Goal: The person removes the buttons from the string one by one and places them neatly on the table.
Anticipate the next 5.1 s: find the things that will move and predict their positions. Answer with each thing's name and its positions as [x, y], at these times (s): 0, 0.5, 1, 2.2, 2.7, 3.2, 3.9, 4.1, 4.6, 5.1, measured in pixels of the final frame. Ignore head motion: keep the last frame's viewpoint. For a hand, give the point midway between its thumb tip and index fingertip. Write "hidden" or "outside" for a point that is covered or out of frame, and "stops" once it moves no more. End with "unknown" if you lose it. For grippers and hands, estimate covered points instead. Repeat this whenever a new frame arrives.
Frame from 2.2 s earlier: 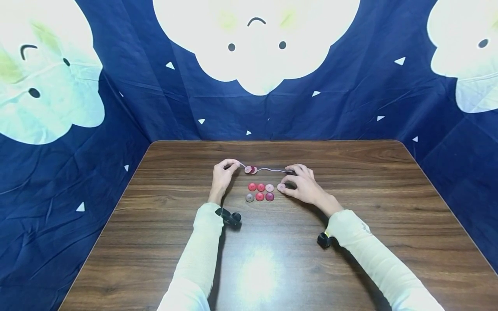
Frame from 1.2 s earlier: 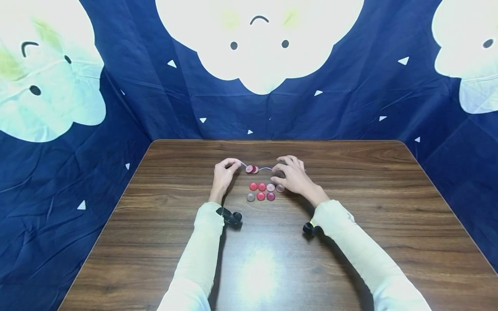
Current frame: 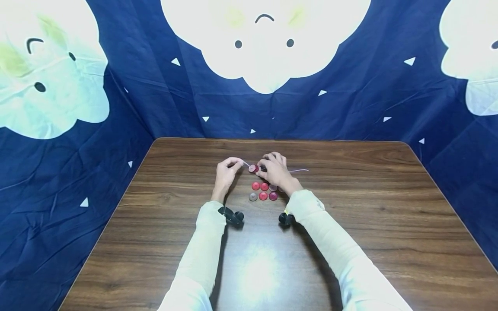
light purple string: [247, 164] [261, 168] [266, 169] [270, 169] stops
pale pink button: [259, 168] [267, 169] [274, 170] [290, 171] [296, 171] [303, 170] [311, 169] stops
right hand: [251, 171] [260, 170] [267, 170] [284, 171] [290, 170] [297, 170] [306, 170] stops

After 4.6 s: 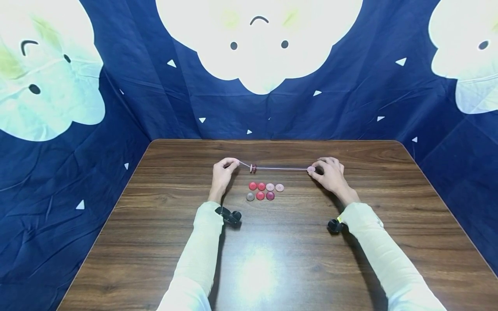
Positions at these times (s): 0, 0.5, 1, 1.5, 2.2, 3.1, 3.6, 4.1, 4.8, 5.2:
light purple string: [271, 168] [269, 170] [268, 168] [267, 169] [267, 168] [259, 167] [291, 170] [286, 170] [243, 163] [252, 166]
pale pink button: [311, 170] [309, 171] [297, 177] [290, 184] [282, 198] stops
right hand: [305, 170] [303, 171] [291, 178] [284, 186] [275, 199] [255, 176] [245, 171] [240, 170] [245, 168] [251, 167]

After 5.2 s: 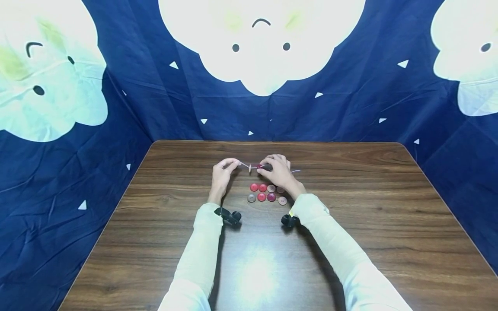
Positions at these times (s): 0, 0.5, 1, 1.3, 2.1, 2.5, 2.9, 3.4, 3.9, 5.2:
light purple string: [254, 168] [258, 166] [263, 166] [265, 165] [268, 166] [269, 167] [269, 167] [270, 167] [270, 167] [266, 169]
dark red button: [260, 167] [267, 165] [277, 166] [282, 165] [294, 165] [299, 165] [303, 165] [306, 165] [310, 165] [291, 187]
right hand: [252, 168] [260, 166] [269, 167] [275, 167] [288, 166] [293, 166] [297, 167] [300, 167] [304, 167] [284, 189]

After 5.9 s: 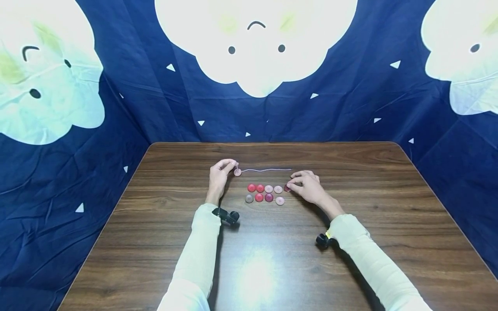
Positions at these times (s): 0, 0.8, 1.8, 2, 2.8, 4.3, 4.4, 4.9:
light purple string: [263, 169] [263, 170] [246, 170] [244, 170] [274, 169] [255, 165] stops
pale pink button: [237, 172] [237, 172] [237, 172] [237, 172] [230, 171] [268, 166] [269, 167] [277, 167]
right hand: [282, 186] [274, 178] [237, 171] [232, 172] [229, 175] [264, 169] [266, 170] [275, 169]

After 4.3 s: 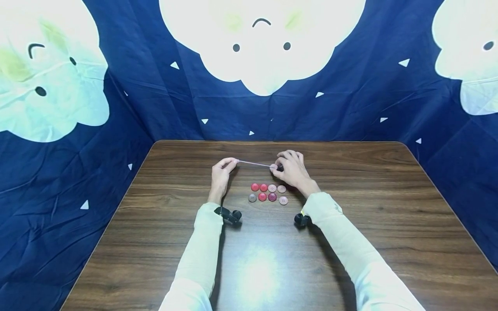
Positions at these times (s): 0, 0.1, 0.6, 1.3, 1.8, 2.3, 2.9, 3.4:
light purple string: [259, 164] [260, 164] [263, 164] [266, 164] [268, 163] [267, 169] stops
pale pink button: [273, 167] [275, 168] [283, 167] [296, 167] [304, 167] [310, 166] [306, 172] [296, 189]
right hand: [268, 169] [269, 169] [278, 169] [291, 168] [300, 167] [305, 166] [301, 172] [292, 190]

